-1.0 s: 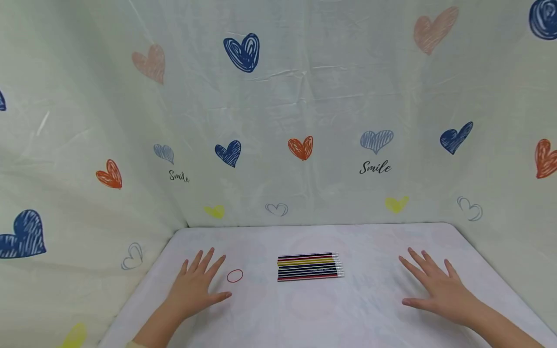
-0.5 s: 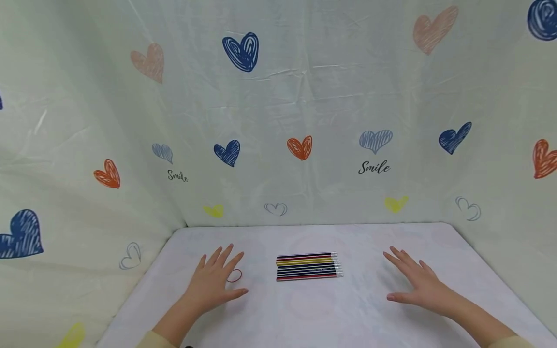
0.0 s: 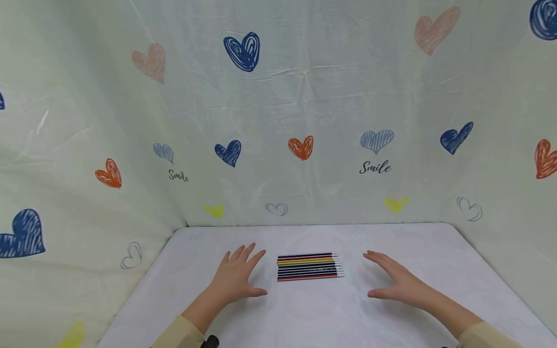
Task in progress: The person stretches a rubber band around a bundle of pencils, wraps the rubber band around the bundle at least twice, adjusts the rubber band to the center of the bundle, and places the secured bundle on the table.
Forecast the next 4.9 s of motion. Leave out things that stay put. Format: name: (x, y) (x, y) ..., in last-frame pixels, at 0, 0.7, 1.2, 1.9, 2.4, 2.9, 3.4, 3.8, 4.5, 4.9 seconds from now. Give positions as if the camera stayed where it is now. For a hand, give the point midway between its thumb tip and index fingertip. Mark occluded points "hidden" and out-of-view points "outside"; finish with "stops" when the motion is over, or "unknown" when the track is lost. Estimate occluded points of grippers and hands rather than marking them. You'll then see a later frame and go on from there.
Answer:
bundle of pencils: (309, 267) (309, 267) (310, 266) (308, 267) (308, 271) (309, 272) (310, 274) (310, 276) (310, 286) (312, 285)
left hand: (262, 275) (286, 267) (291, 268) (294, 271) (293, 277) (294, 279) (294, 281) (294, 283) (292, 295) (293, 295)
right hand: (365, 277) (338, 272) (321, 270) (314, 270) (315, 273) (319, 276) (319, 280) (320, 282) (323, 294) (325, 295)

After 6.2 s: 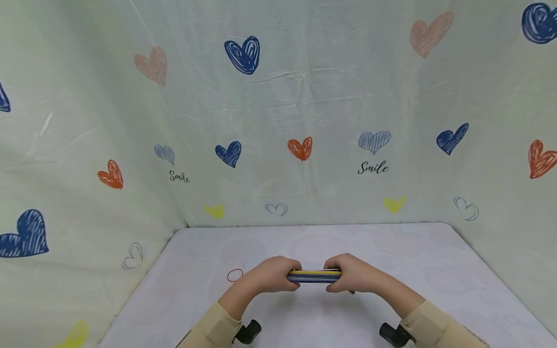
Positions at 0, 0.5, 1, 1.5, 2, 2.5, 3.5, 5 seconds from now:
bundle of pencils: (314, 276) (315, 269) (316, 265) (316, 264) (316, 263) (316, 262) (316, 256) (314, 254)
left hand: (297, 288) (293, 282) (295, 279) (296, 276) (298, 276) (299, 275) (297, 250) (288, 241)
right hand: (324, 289) (324, 273) (324, 267) (323, 266) (324, 263) (323, 268) (326, 261) (324, 253)

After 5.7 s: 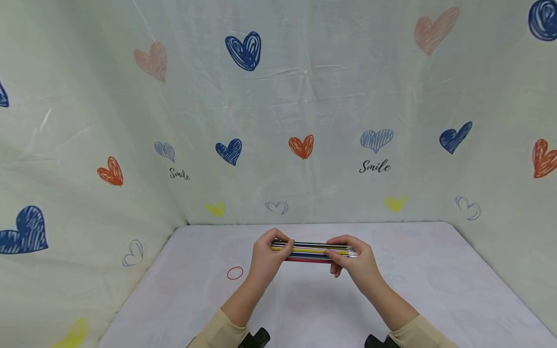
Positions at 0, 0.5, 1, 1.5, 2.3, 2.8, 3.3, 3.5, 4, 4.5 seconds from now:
bundle of pencils: (314, 252) (315, 255) (320, 256) (329, 261) stops
red rubber band: (235, 273) (235, 273) (235, 273) (235, 273) (237, 272) (238, 273) (240, 273) (242, 273) (246, 270) (258, 266)
left hand: (290, 245) (292, 253) (271, 254) (249, 273) (232, 281) (232, 283) (236, 280) (239, 278) (247, 265) (258, 265)
right hand: (325, 251) (326, 255) (334, 256) (344, 260) (343, 263) (342, 264) (341, 263) (342, 263) stops

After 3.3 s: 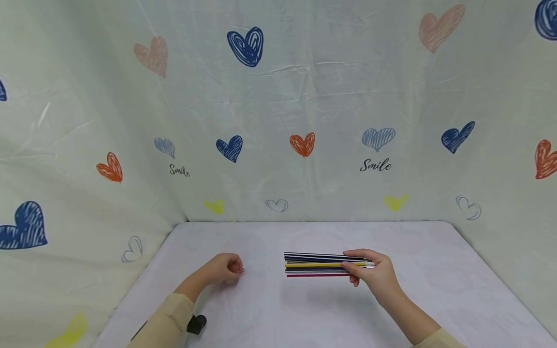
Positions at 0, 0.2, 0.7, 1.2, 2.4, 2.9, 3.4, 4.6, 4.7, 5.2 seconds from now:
bundle of pencils: (327, 264) (327, 264) (329, 262) (331, 262) (325, 259) (322, 259) (322, 257) (319, 258) (319, 258) (316, 264)
red rubber band: (240, 271) (242, 271) (246, 268) (258, 265) (284, 259) (294, 255) (303, 256) (298, 256) stops
left hand: (236, 278) (239, 276) (247, 263) (258, 263) (291, 260) (298, 259) (296, 257) (293, 254) stops
right hand: (342, 262) (342, 262) (344, 261) (346, 260) (340, 257) (337, 258) (338, 256) (335, 259) (335, 258) (333, 272)

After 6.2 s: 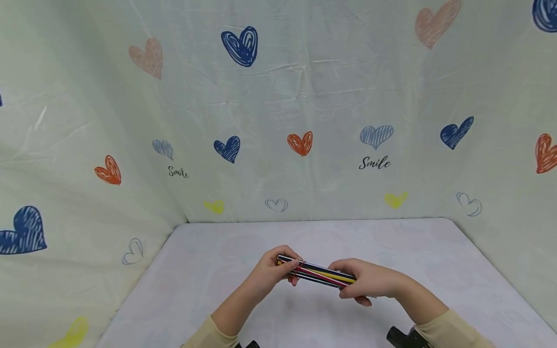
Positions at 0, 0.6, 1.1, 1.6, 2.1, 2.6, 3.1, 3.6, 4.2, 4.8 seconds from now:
bundle of pencils: (321, 275) (324, 264) (325, 258) (322, 254) (321, 251) (315, 249) (315, 251) (323, 264) (324, 272) (322, 277)
red rubber band: (302, 268) (302, 261) (299, 262) (297, 253) (288, 240) (283, 243) (282, 241) (285, 252) (284, 260) (285, 267)
left hand: (299, 265) (296, 270) (295, 279) (293, 265) (286, 235) (271, 229) (274, 228) (290, 246) (291, 257) (293, 266)
right hand: (331, 292) (333, 286) (332, 281) (326, 277) (321, 273) (317, 269) (318, 266) (330, 278) (332, 288) (331, 294)

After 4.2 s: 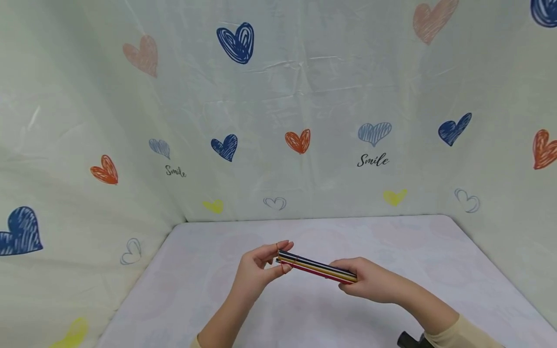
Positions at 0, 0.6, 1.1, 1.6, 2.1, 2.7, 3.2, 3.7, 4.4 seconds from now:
bundle of pencils: (322, 270) (320, 275) (320, 282) (321, 290) (319, 285) (316, 285) (314, 268) stops
red rubber band: (282, 258) (283, 265) (290, 277) (296, 290) (294, 284) (298, 283) (286, 268) (287, 268) (292, 267)
left hand: (289, 255) (291, 265) (294, 282) (285, 292) (289, 289) (301, 288) (291, 273) stops
right hand: (331, 286) (330, 292) (333, 296) (336, 303) (335, 300) (331, 300) (332, 274) (332, 262) (332, 267)

